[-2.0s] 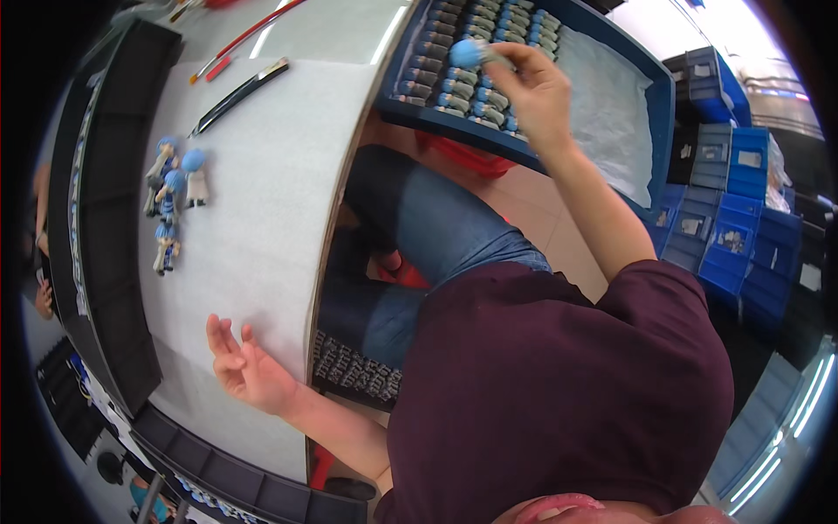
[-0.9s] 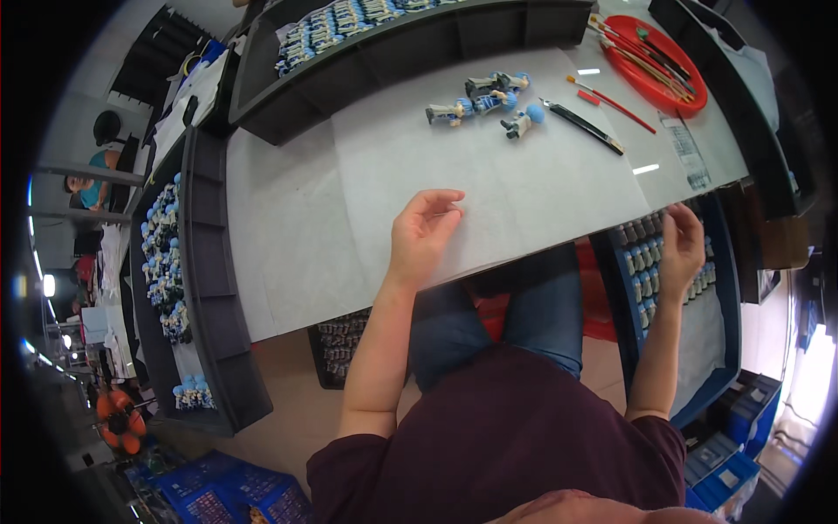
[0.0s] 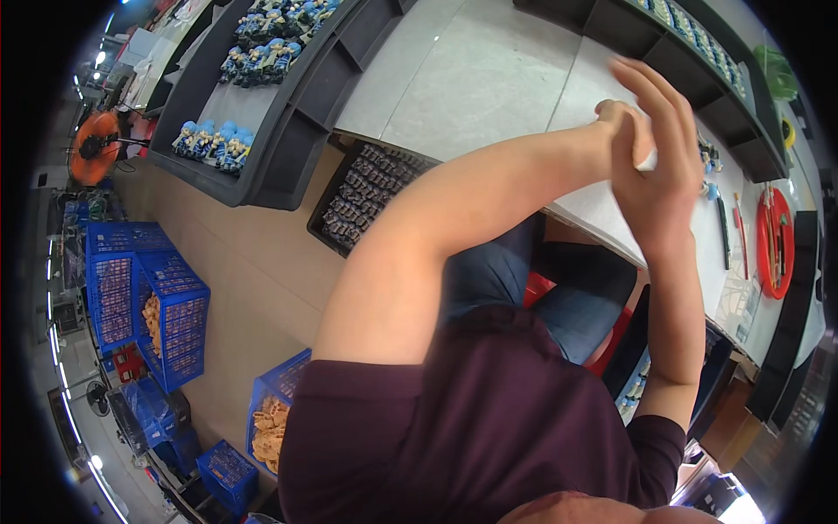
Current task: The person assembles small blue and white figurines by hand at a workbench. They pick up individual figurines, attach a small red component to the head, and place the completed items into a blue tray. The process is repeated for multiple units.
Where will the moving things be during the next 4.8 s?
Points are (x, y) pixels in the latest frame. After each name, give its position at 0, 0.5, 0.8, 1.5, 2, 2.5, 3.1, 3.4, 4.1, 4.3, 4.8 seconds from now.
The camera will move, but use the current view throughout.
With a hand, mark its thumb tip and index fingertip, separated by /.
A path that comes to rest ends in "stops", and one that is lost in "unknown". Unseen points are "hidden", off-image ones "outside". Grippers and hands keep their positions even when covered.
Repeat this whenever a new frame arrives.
blue-haired figurine: (666, 127) (666, 127) (666, 127) (666, 127) (657, 128) (631, 183) (640, 192) (642, 199) (640, 202) stops
small red eraser: (737, 216) (737, 216) (737, 216) (737, 216) (737, 216) (737, 216) hidden hidden (686, 217) (663, 199) (658, 199)
left hand: (642, 154)/(647, 147) (617, 131)/(617, 126) (613, 126)/(614, 121) (594, 117)/(592, 113) (617, 122)/(620, 124) (626, 171)/(628, 155) (633, 200)/(637, 180) (636, 215)/(642, 191) (634, 224)/(640, 200) stops
right hand: (630, 119)/(615, 72) (421, 158)/(376, 134) (300, 321)/(258, 308) (533, 126)/(514, 94) (657, 137)/(666, 104) (685, 207)/(699, 188) (733, 208)/(738, 198) (719, 223)/(727, 212) (688, 225)/(687, 210) (663, 210)/(664, 199) (658, 204)/(669, 203)

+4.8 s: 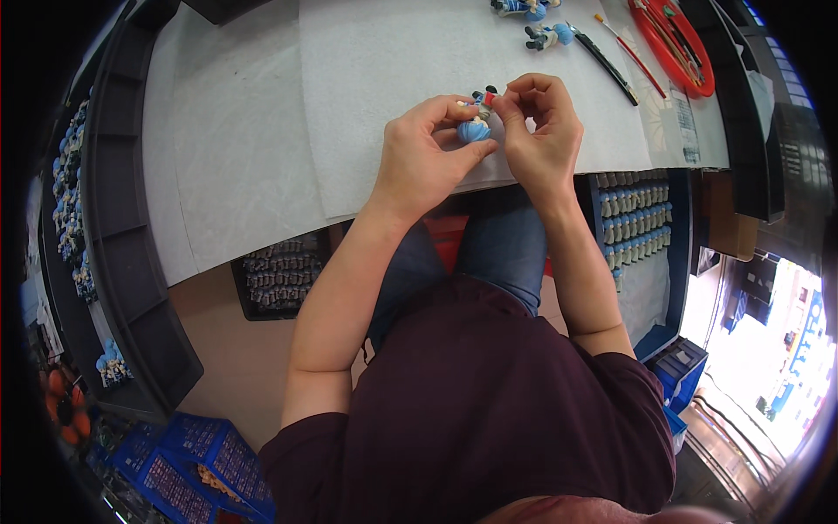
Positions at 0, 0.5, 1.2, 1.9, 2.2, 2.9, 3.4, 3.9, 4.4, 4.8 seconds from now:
blue-haired figurine: (478, 118) (477, 117) (475, 119) (481, 122) (475, 125) (469, 110) (459, 89) (443, 97) stops
small red eraser: (491, 100) (488, 96) (484, 100) (497, 92) (482, 105) (610, 40) stops
left hand: (490, 143)/(476, 110) (491, 140)/(478, 113) (492, 139)/(473, 111) (492, 148)/(479, 124) (489, 147)/(476, 123) (450, 114)/(454, 82) (430, 88)/(432, 60) (418, 83)/(421, 66) (425, 87)/(427, 68) (418, 97)/(419, 64)
right hand: (500, 97)/(514, 87) (494, 95)/(516, 89) (494, 95)/(519, 91) (509, 86)/(537, 87) (497, 95)/(526, 98) (598, 30)/(608, 22) (470, 119)/(473, 83) (464, 118)/(465, 81) (458, 133)/(475, 82) (458, 130)/(477, 75)

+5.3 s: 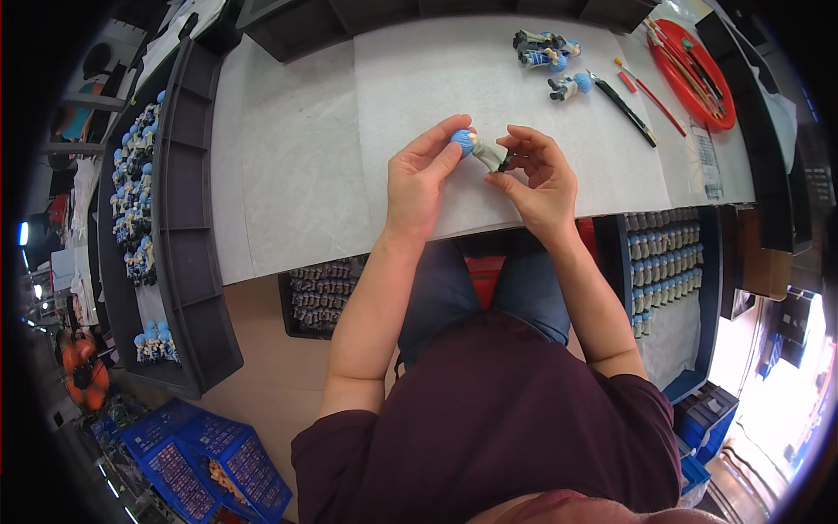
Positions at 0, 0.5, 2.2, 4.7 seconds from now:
blue-haired figurine: (571, 86) (571, 86) (571, 86) (470, 149)
left hand: (458, 144)/(461, 118) (460, 156)/(455, 114) (443, 155)/(447, 137) (451, 134)/(457, 116)
right hand: (491, 176)/(509, 127) (496, 174)/(506, 128) (669, 297)/(677, 294) (486, 173)/(491, 135)

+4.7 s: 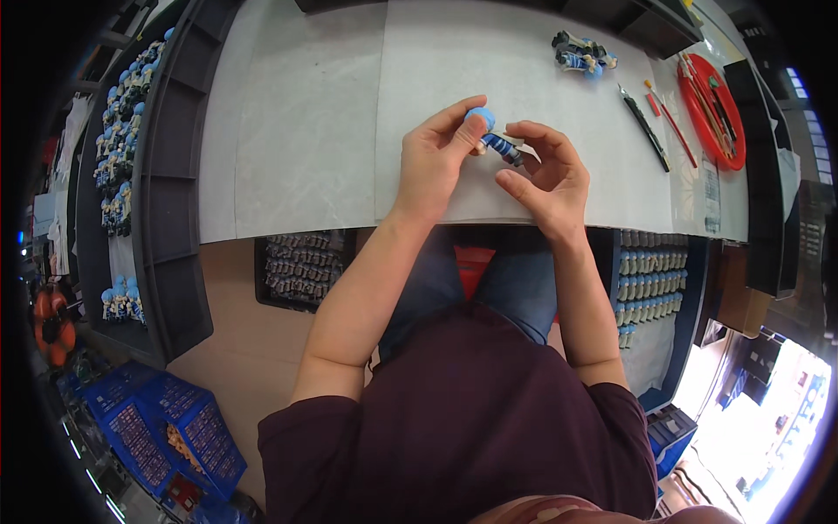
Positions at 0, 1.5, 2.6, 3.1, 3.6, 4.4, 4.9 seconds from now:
blue-haired figurine: (494, 138) (504, 135) (499, 133) (495, 129) (496, 131) (683, 287) (628, 332)
left hand: (480, 118)/(486, 102) (470, 116)/(484, 102) (475, 119)/(483, 98) (478, 122)/(478, 98) (477, 133)/(475, 94) (429, 114)/(448, 92) (429, 111)/(447, 91)
right hand: (507, 165)/(519, 128) (543, 136)/(521, 122) (532, 141)/(523, 119) (514, 159)/(533, 117) (518, 162)/(534, 117) (680, 301)/(688, 302) (628, 338)/(634, 340)

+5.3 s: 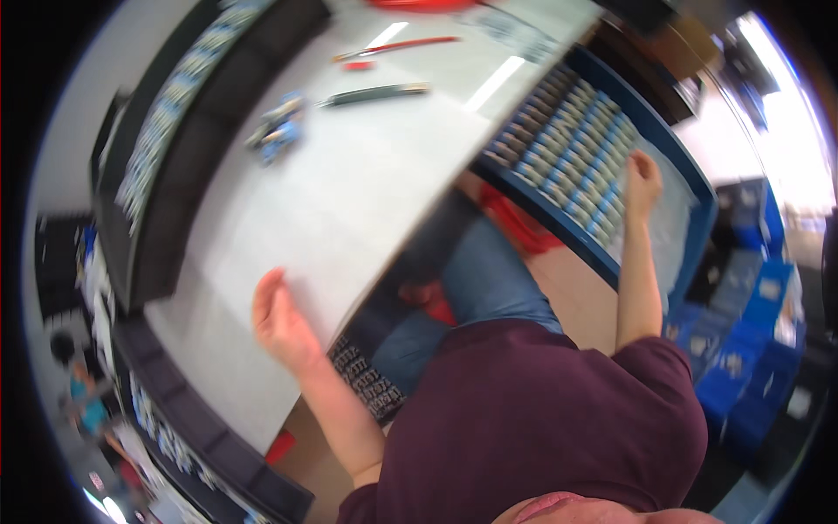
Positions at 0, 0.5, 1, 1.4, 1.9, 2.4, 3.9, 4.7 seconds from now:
blue-haired figurine: (283, 111) (288, 164) (298, 224) (297, 262) (296, 265) (298, 261) (301, 251) (325, 253)
left hand: (277, 290)/(270, 273) (293, 277)/(286, 261) (280, 278)/(267, 253) (254, 289)/(259, 263) (253, 291)/(260, 266) (254, 290)/(261, 264) (282, 281)/(269, 263) (331, 269)/(312, 257)
right hand: (629, 158)/(633, 153) (288, 108)/(250, 105) (281, 248)/(267, 212) (298, 273)/(292, 266) (306, 298)/(287, 269) (306, 293)/(288, 261) (308, 269)/(289, 232) (358, 55)/(357, 48)

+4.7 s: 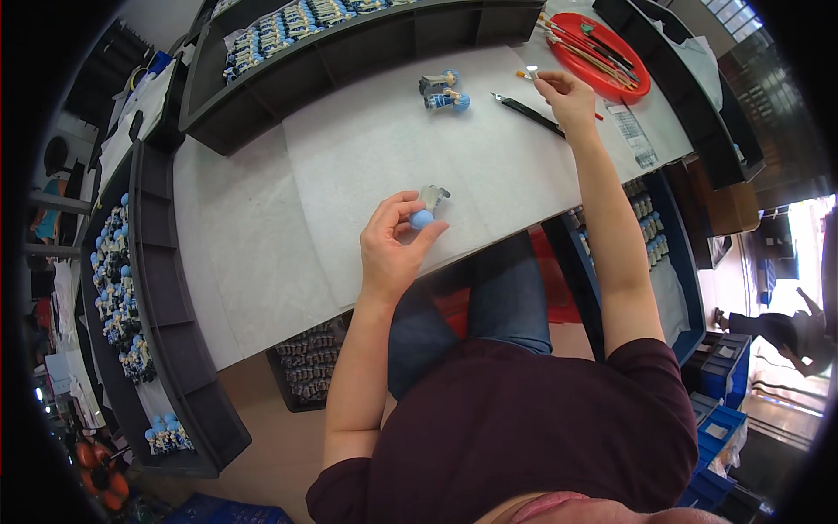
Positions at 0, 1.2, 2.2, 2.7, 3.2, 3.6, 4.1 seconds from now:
small red eraser: (540, 83) (426, 193) (434, 173) (425, 202) (430, 182) (428, 197) (425, 202)
right hand: (535, 82)/(534, 76) (439, 186)/(449, 179) (451, 167)/(466, 163) (443, 185)/(459, 181) stops

